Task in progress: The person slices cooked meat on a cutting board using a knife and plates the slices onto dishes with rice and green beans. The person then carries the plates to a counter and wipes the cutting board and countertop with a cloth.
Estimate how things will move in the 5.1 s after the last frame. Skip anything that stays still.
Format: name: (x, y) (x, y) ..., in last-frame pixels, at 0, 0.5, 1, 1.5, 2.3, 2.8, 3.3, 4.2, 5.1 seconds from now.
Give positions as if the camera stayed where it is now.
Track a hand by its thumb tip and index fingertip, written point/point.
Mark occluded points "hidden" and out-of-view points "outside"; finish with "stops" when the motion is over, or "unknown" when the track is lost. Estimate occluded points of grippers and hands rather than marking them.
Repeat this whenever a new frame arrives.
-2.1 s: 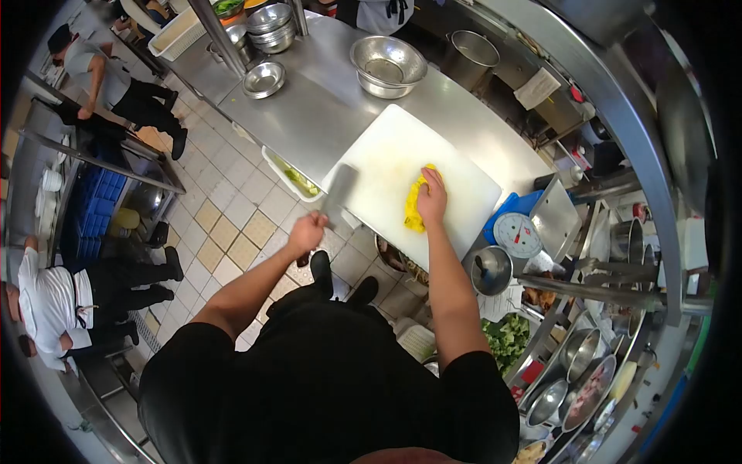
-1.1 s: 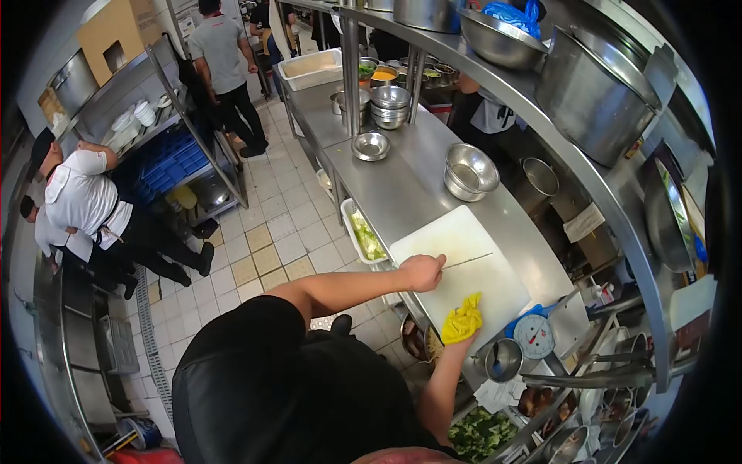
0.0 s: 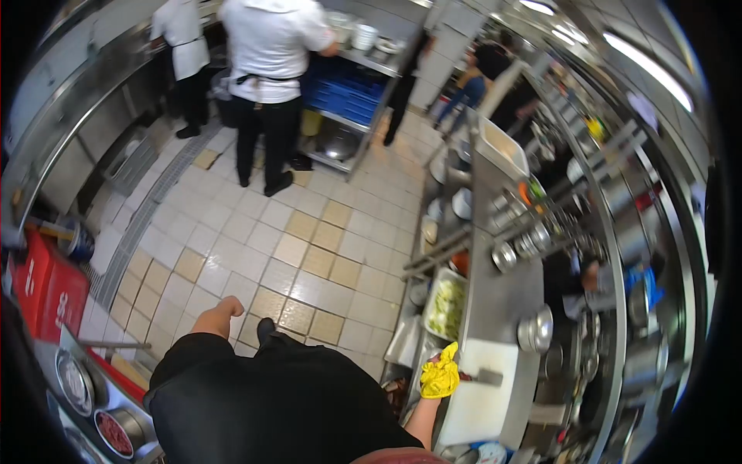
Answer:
yellow cloth: (439, 375) (317, 249) (240, 158) (201, 107) (223, 45) (218, 77) (200, 159) (203, 282) (358, 399)
left hand: (237, 310)/(234, 313) (188, 282)/(189, 287) (151, 254)/(153, 259) (145, 235)/(146, 237) (135, 157)/(137, 158) (135, 125)/(136, 131) (122, 150)/(122, 152) (204, 176)/(202, 179) (385, 258)/(384, 258)
right hand: (434, 358)/(435, 351) (324, 232)/(309, 228) (244, 144)/(231, 146) (206, 97)/(197, 98) (229, 40)/(226, 38) (226, 73)/(222, 73) (211, 154)/(207, 152) (210, 283)/(210, 283) (354, 418)/(362, 422)

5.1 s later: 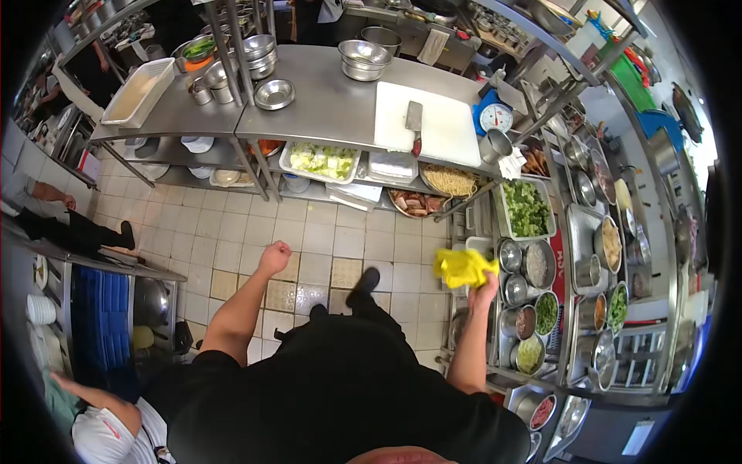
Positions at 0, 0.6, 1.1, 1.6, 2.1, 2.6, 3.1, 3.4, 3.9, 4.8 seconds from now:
yellow cloth: (464, 268) (427, 124) (418, 123) (424, 116) stops
left hand: (289, 250)/(288, 251) (399, 168)/(392, 165) (420, 153)/(414, 145) (362, 147)/(361, 143) (286, 135)/(294, 136) (279, 135)/(287, 135) (313, 125)/(320, 126) (299, 134)/(309, 129) (227, 143)/(250, 114) (219, 261)/(222, 265)
right hand: (486, 271)/(486, 262) (410, 122)/(413, 118) (414, 104)/(417, 104) (423, 107)/(424, 105) (312, 142)/(308, 135) (285, 151)/(282, 151) (317, 141)/(310, 139) (321, 135)/(310, 135) (279, 128)/(272, 131) (347, 209)/(352, 212)

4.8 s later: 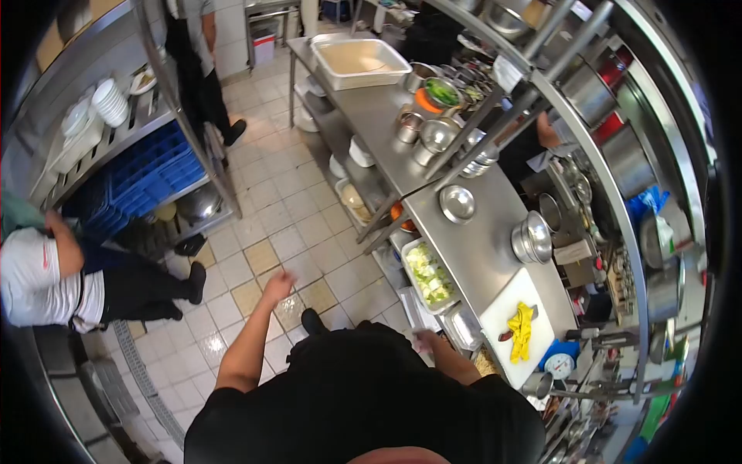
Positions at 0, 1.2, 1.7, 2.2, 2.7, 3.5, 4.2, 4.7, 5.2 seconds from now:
left hand: (294, 278)/(292, 280) (170, 304)/(186, 240) (284, 406)/(267, 394) (263, 269)/(257, 262) (302, 352)/(300, 352) (291, 345)/(296, 353) (270, 280)/(270, 281) (286, 324)/(284, 336) (291, 282)/(287, 290)
right hand: (412, 334)/(413, 339) (410, 301)/(415, 301) (395, 278)/(396, 275) (402, 273)/(404, 272) (405, 275)/(409, 273) (413, 290)/(415, 287) (384, 259)/(386, 263) (412, 293)/(412, 293) (389, 275)/(390, 273)

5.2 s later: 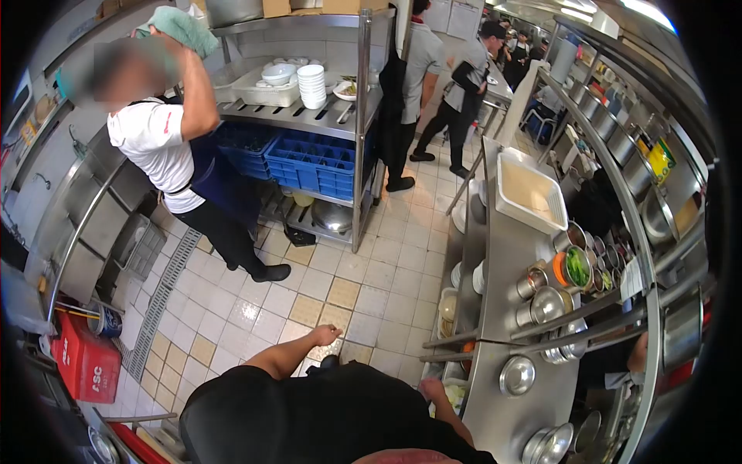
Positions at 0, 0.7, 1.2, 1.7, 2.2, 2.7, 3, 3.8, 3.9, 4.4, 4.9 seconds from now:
left hand: (343, 330)/(335, 332) (327, 347)/(318, 347) (320, 354)/(318, 354) (309, 331)/(304, 332) (321, 348)/(319, 350) (319, 341)/(316, 344) (329, 344)/(326, 351) (326, 352)/(325, 351) (332, 349)/(327, 350) (333, 336)/(329, 337) (320, 349)/(325, 347)

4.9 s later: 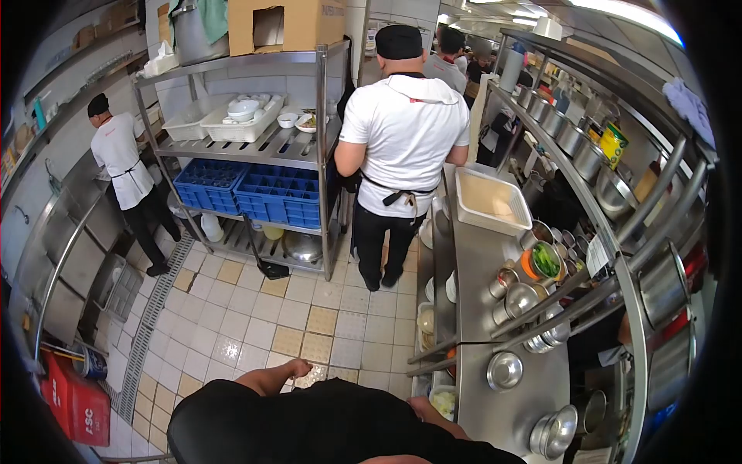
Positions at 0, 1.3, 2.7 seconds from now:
left hand: (305, 371)/(310, 369) (302, 382)/(294, 387) (288, 434)/(282, 432)
right hand: (405, 400)/(405, 402) (401, 430)/(401, 433) outside

